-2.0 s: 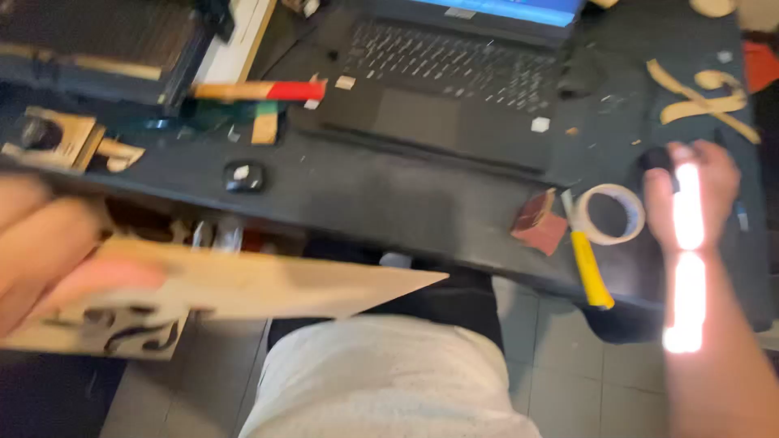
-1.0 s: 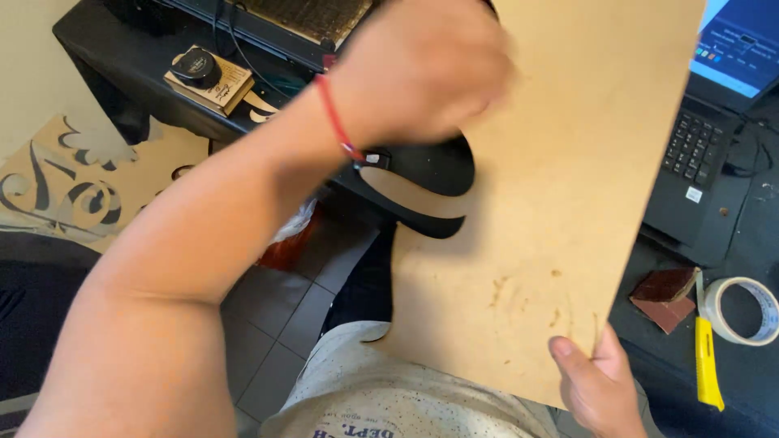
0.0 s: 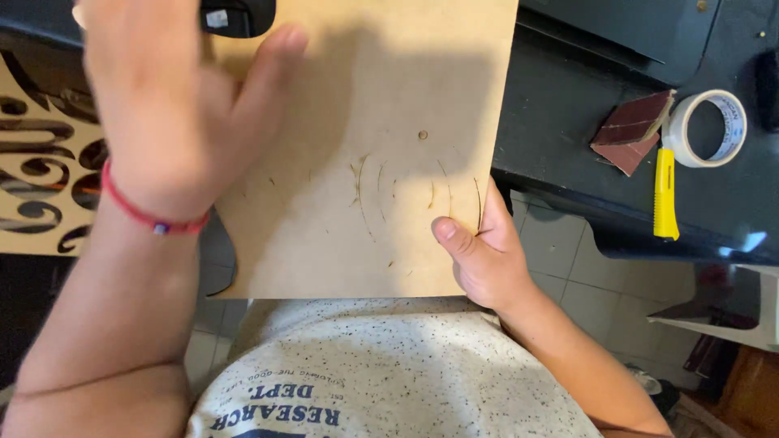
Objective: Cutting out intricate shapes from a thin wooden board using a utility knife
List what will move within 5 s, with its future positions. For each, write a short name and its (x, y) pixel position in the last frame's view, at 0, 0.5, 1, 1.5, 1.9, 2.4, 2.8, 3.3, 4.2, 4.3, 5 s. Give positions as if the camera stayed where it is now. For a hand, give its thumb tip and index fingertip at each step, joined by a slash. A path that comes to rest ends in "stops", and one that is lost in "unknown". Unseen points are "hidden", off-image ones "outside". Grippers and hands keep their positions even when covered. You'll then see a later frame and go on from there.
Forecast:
thin wooden board with engraved letters: (377, 109) (349, 136) (383, 71) (376, 117) (375, 143) (380, 156) (379, 151) (379, 163) (387, 152) (388, 152) (374, 139)
yellow utility knife: (665, 185) (665, 185) (665, 185) (665, 185) (665, 185) (661, 187) (656, 181) (708, 219) (571, 250) (605, 243) (481, 262)
left hand: (296, 22)/outside (201, 217)/(215, 189) (273, 197)/(285, 197) (284, 186)/(295, 178) (284, 183)/(294, 176) (294, 177)/(310, 169) (298, 180)/(315, 172) (302, 182)/(317, 172) (306, 204)/(323, 200) (305, 199)/(325, 196) (326, 248)/(322, 264)
right hand: (442, 223)/(447, 159) (422, 219)/(427, 163) (438, 210)/(448, 157) (438, 189)/(444, 148) (476, 185)/(469, 174) (674, 190)/(692, 174) (652, 201)/(684, 173) (714, 224)/(702, 218) (582, 271)/(606, 202) (617, 266)/(625, 213) (493, 265)/(449, 256)

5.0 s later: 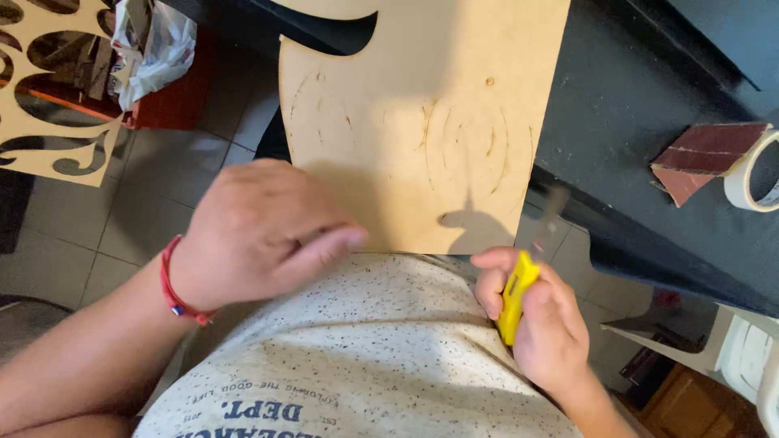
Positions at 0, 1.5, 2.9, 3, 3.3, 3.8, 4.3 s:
thin wooden board with engraved letters: (432, 103) (432, 103) (433, 78) (436, 82) (434, 80) (421, 79) (417, 91)
yellow utility knife: (523, 280) (484, 272) (530, 270) (539, 266) (560, 272) (651, 271) (664, 215)
left hand: (354, 239)/(337, 251) (398, 178)/(396, 213) (287, 162)/(306, 156) (315, 182)/(324, 206) (318, 188)/(341, 202) (297, 183)/(322, 188) (316, 166)/(337, 162)
right hand: (544, 289)/(477, 261) (474, 293)/(469, 260) (533, 292)/(520, 243) (545, 291)/(548, 229) (565, 299)/(600, 239) (692, 369)/(665, 289) (688, 224)/(700, 191)

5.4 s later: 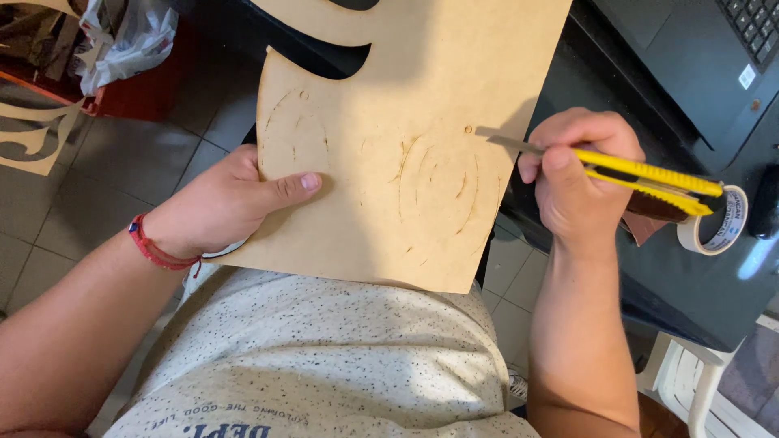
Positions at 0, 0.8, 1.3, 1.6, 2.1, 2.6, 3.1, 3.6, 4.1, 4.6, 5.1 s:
thin wooden board with engraved letters: (414, 116) (471, 27) (682, 42) outside (531, 53) (397, 117) (433, 158) (491, 144) (474, 125) (484, 127) (488, 139)
yellow utility knife: (615, 170) (567, 240) hidden hidden hidden (696, 346) (624, 318) (715, 313) (656, 302) (663, 275) (663, 278)
left hand: (318, 183)/(341, 169) (345, 237)/(353, 200) outside/(595, 435) (521, 44)/outside (344, 53)/outside (289, 117)/(274, 67) (316, 134)/(316, 96) (333, 101)/(338, 54) (409, 253)/(429, 186) (427, 252)/(450, 198) (419, 265)/(452, 210)
right hand: (556, 151)/(557, 144) (558, 180)/(555, 175) (657, 6)/(628, 13) (713, 107)/(673, 98) (764, 241)/(714, 213) (723, 344)/(697, 299) (605, 280)/(610, 224) (709, 268)/(707, 218) (662, 226)/(664, 220) (669, 209)/(682, 199) (675, 210)/(683, 198)

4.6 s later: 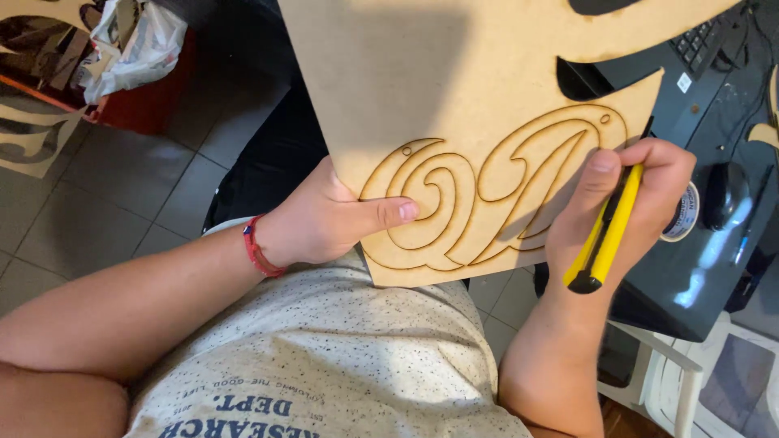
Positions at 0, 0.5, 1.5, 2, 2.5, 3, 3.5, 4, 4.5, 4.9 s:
thin wooden board with engraved letters: (463, 103) (466, 112) (478, 122) (474, 95) (494, 111) (490, 120) (497, 121) (491, 119) (495, 121) outside
yellow utility knife: (612, 219) (612, 221) (607, 227) (648, 260) (670, 371) (550, 317) (535, 322) (519, 328) (519, 333) (471, 195)
left hand: (417, 210)/(436, 165) (410, 220)/(437, 173) (423, 204)/(440, 171) (420, 190)/(429, 141) (416, 189)/(449, 140) (443, 228)/(459, 193) (442, 231)/(452, 220) (442, 233)/(454, 220) (447, 235)/(460, 224) (437, 201)/(455, 193)
right hand: (608, 156)/(624, 160) (613, 156)/(624, 158) (616, 183)/(610, 159) (662, 213)/(679, 157) (677, 301)/(677, 263) (504, 241)/(516, 238) (486, 250)/(497, 244) (477, 254)/(487, 248) (479, 259)/(496, 255) (463, 207)/(451, 197)

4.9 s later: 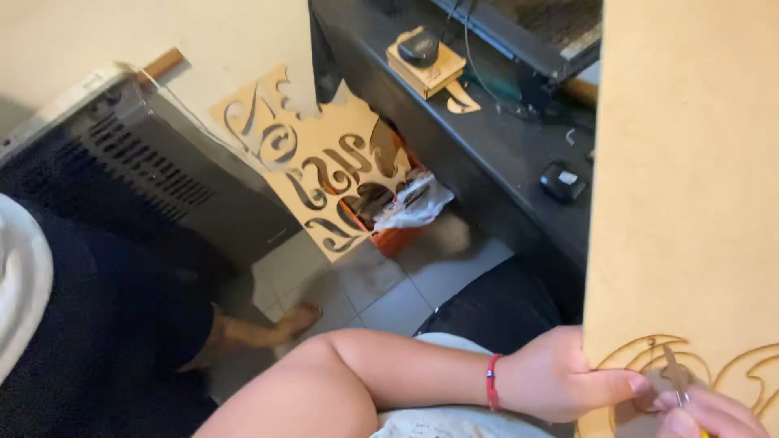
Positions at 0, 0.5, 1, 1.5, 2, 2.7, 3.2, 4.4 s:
thin wooden board with engraved letters: (694, 195) (711, 196) (773, 223) outside outside (771, 220) outside outside
yellow utility knife: (685, 404) outside outside outside outside outside outside outside
left hand: (643, 384)/(665, 385) (620, 308)/(639, 269) (676, 326)/(691, 268) (692, 325)/(698, 271) (680, 372)/(718, 353) (620, 297)/(634, 294) (628, 291)/(635, 283) (694, 321)/(690, 268)
right hand: (672, 412)/(657, 397) outside outside outside outside outside outside outside

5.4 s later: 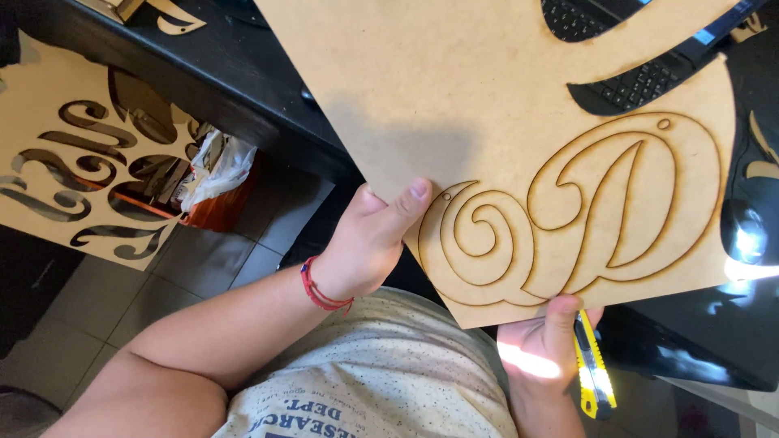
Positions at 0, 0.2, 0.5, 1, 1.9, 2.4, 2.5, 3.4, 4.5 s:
thin wooden board with engraved letters: (505, 128) (505, 131) (498, 126) (486, 134) (598, 154) (501, 125) (416, 104) (177, 216) (441, 126)
yellow utility knife: (590, 363) (592, 360) (583, 361) (568, 368) (655, 372) (622, 353) (602, 339) (508, 305) (541, 335)
left hand: (420, 186)/(439, 153) (418, 183)/(434, 146) (430, 187)/(440, 144) (421, 185)/(420, 148) (385, 167)/(410, 184) (363, 162)/(408, 136) (384, 148)/(430, 126) (155, 180)/(270, 171) (407, 133)/(380, 117)
right hand: (571, 302)/(587, 254) (566, 300)/(605, 245) (563, 299)/(610, 247) (560, 302)/(605, 275) (658, 317)/(705, 281) (592, 293)/(591, 243) (566, 286)/(547, 236) (472, 272)/(440, 278) (502, 287)/(481, 293)

